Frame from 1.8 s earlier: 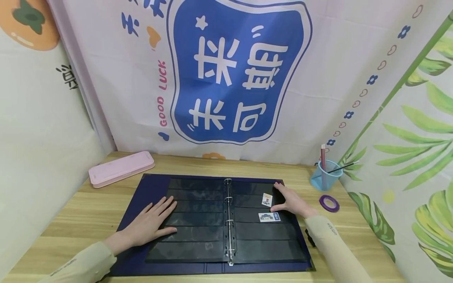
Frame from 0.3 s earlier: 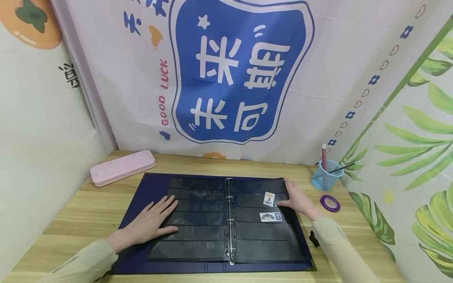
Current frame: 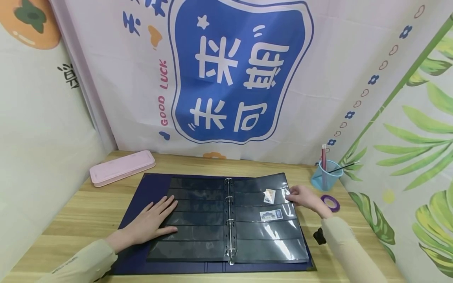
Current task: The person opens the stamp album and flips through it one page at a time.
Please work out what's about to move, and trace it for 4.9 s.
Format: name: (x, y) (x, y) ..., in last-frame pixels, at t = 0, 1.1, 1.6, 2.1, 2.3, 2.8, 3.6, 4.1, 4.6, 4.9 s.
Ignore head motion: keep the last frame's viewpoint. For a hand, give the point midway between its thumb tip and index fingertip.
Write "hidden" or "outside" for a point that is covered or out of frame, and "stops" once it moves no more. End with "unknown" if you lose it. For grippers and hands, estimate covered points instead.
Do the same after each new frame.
black album page with white and blue stamps: (268, 219) (263, 202) (250, 197) (241, 195) (237, 195) (227, 197) (205, 203) (193, 211) (191, 217) (192, 217)
right hand: (280, 196) (266, 160) (248, 152) (232, 148) (226, 149) (216, 151) (221, 155) (248, 178) (260, 188) (263, 190)

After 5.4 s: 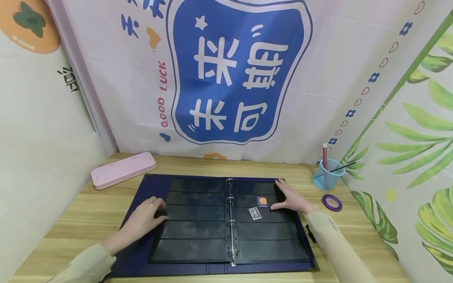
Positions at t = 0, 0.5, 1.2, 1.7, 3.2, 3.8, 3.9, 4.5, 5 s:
black album page with orange and grey stamps: (268, 222) (268, 222) (268, 220) (266, 219) (248, 205) (235, 200) (235, 199) (230, 198) (224, 204)
left hand: (160, 214) (173, 216) unknown
right hand: (266, 193) (267, 194) (266, 195) (268, 194) (269, 164) (250, 155) (246, 154) (229, 154) (219, 155)

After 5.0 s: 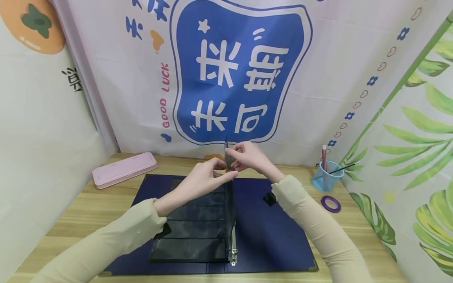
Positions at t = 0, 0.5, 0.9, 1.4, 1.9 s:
black album page with orange and grey stamps: (230, 198) (211, 204) (200, 206) (194, 210) hidden
left hand: (224, 170) (205, 173) (184, 180) (165, 193) unknown
right hand: (220, 155) (231, 161) (243, 188) (244, 208) unknown

